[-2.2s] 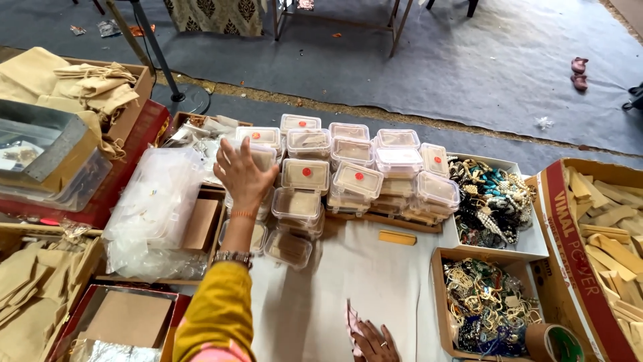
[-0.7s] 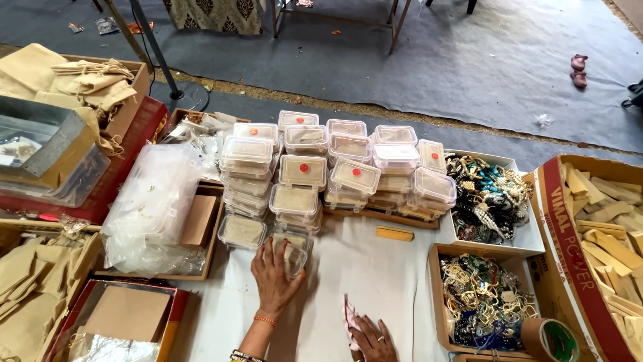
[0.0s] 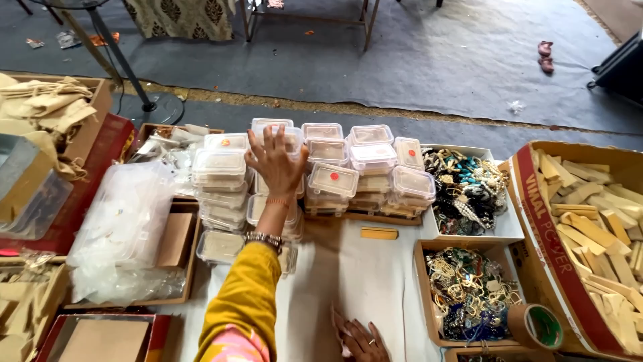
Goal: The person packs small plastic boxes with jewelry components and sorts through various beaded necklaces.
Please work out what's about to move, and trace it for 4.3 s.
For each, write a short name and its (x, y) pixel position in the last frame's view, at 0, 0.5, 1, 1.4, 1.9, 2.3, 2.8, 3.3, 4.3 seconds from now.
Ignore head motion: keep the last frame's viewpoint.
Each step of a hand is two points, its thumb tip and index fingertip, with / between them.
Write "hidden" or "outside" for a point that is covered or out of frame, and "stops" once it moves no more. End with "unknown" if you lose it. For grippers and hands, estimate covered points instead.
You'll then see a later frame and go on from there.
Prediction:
clear plastic box with red sticker: (285, 257) (285, 257) (285, 257) (284, 265) (337, 240) (337, 150) stops
clear plastic box: (220, 246) (220, 246) (220, 246) (220, 246) (220, 246) (220, 246) (220, 246) (229, 251) (396, 155)
left hand: (304, 147)/(281, 127) (292, 176)/(256, 157) (297, 265)/(262, 240) (302, 273)/(273, 250) (352, 260)/(331, 227) (362, 162)/(340, 131) (282, 219)/(245, 201) (250, 260)/(217, 235) (412, 173)/(400, 140)

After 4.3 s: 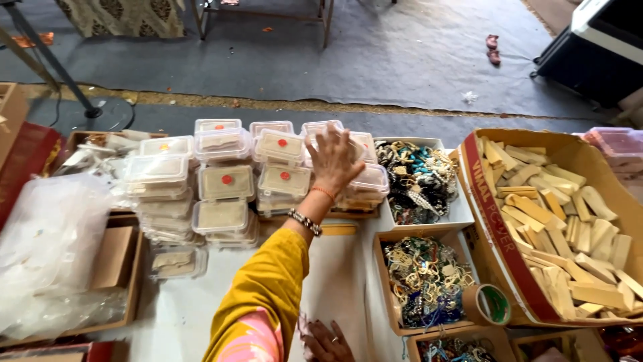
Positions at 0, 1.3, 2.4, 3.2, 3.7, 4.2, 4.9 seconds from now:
clear plastic box: (342, 148) (330, 135) stops
pink cloth: (304, 328) (305, 333) outside (308, 330) (321, 327) (318, 312) (317, 326)
left hand: (360, 165)/(346, 133) outside outside outside outside outside outside
right hand: (308, 345)/(306, 337) (311, 354)/(303, 336) outside outside/(299, 338) outside/(306, 338) (314, 355)/(309, 326) outside/(308, 342)

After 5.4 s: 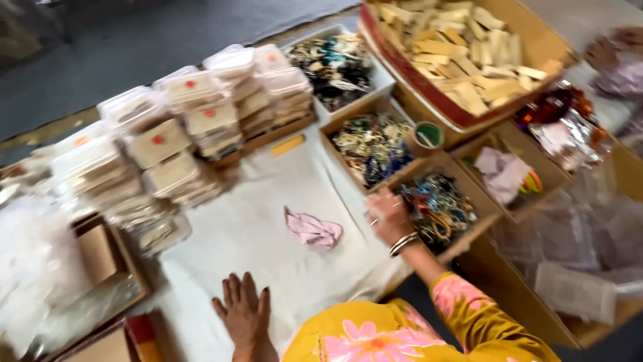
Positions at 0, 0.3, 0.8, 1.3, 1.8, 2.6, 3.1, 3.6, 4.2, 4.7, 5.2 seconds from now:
bunch of blue and white beaded necklaces: hidden hidden hidden hidden hidden (431, 188) (333, 276) (256, 267) (334, 246) (248, 265) (311, 249)
brown beaded necklace: hidden hidden (462, 198) (424, 202) (467, 182) (471, 181) stops
left hand: (266, 291)/(246, 274) (265, 289)/(244, 272) (260, 290)/(238, 274) (261, 289)/(239, 274) (260, 290)/(240, 274) (276, 267)/(259, 253) (316, 262)/(323, 266) (257, 252)/(266, 246) (353, 259)/(358, 237) (252, 254)/(264, 255) (306, 249)/(315, 237)
right hand: (369, 214)/(366, 203) (428, 224)/(428, 212) (486, 174)/(489, 174) (417, 214)/(421, 203) (462, 186)/(471, 179) (444, 185)/(437, 187) (379, 218)/(379, 217) (428, 213)/(431, 216) (376, 242)/(370, 243) (419, 219)/(426, 219) (404, 216)/(399, 218)

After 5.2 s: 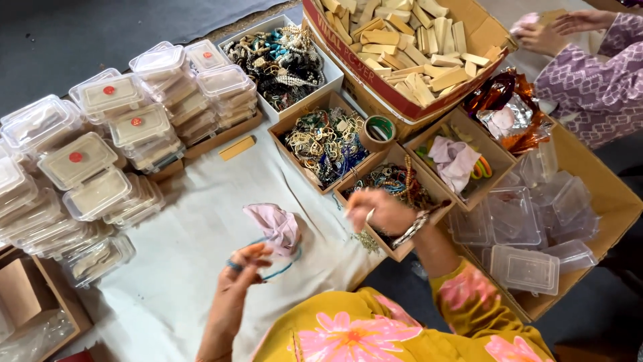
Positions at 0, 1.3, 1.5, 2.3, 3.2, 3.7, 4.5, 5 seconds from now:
bunch of blue and white beaded necklaces: (259, 261) (225, 269) (220, 263) (227, 281) (234, 268) (262, 269) (241, 276) (275, 259)
left hand: (253, 263)/(263, 248) (217, 265)/(235, 264) (224, 261)/(240, 258) (220, 273)/(230, 264) (236, 263)/(247, 254) (257, 266)/(270, 260) (236, 274)/(247, 264) (282, 266)/(290, 247)
right hand: (353, 215)/(348, 216) (416, 154)/(411, 153) (440, 140)/(435, 138) (389, 226)/(395, 223) (414, 173)/(407, 165) (430, 167)/(428, 160) (407, 165)/(404, 165) (360, 238)/(353, 238)

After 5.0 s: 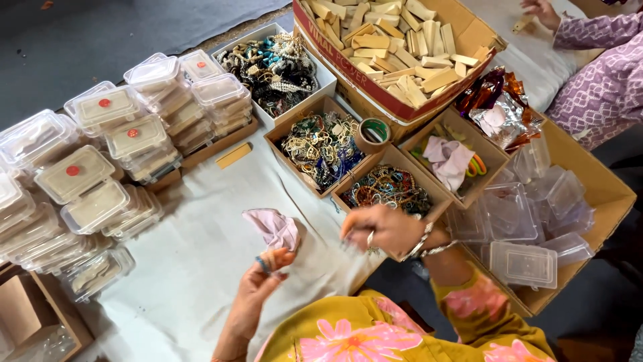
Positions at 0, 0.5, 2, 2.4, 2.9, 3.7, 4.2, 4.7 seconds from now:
bunch of blue and white beaded necklaces: (269, 262) (275, 279) (251, 265) (308, 272) (262, 263) (264, 276) (230, 283) (205, 298)
left hand: (277, 269)/(284, 250) (259, 275)/(270, 274) (251, 270)/(260, 253) (292, 276)/(303, 280) (259, 265)/(272, 266) (235, 273)/(243, 272) (219, 277)/(227, 275) (183, 295)/(192, 289)
right hand: (352, 238)/(346, 238) (388, 229)/(397, 227) (375, 221)/(365, 221) (342, 249)/(339, 240) (337, 243)/(328, 224) (391, 188)/(390, 190) (324, 245)/(320, 231) (298, 280)/(299, 276)

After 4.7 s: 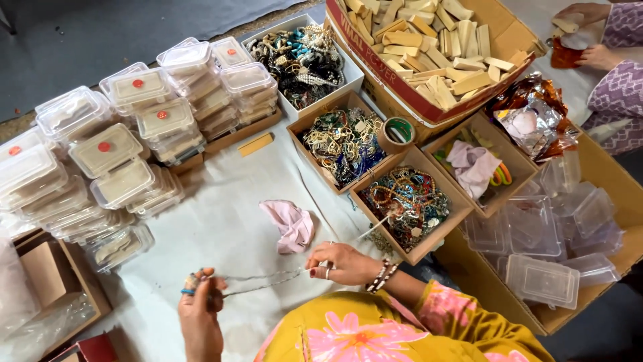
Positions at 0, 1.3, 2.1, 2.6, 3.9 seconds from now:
bunch of blue and white beaded necklaces: (221, 284) (309, 290) (231, 296) (243, 280) (241, 284)
left hand: (200, 278)/(209, 274) (308, 302)/(307, 311) (228, 297)/(230, 293) (251, 281)/(260, 275) (234, 283)/(244, 279)
right hand: (312, 276)/(313, 271) (344, 296)/(342, 298) (433, 184)/(436, 185) (373, 211)/(369, 200) (467, 152)/(465, 145)

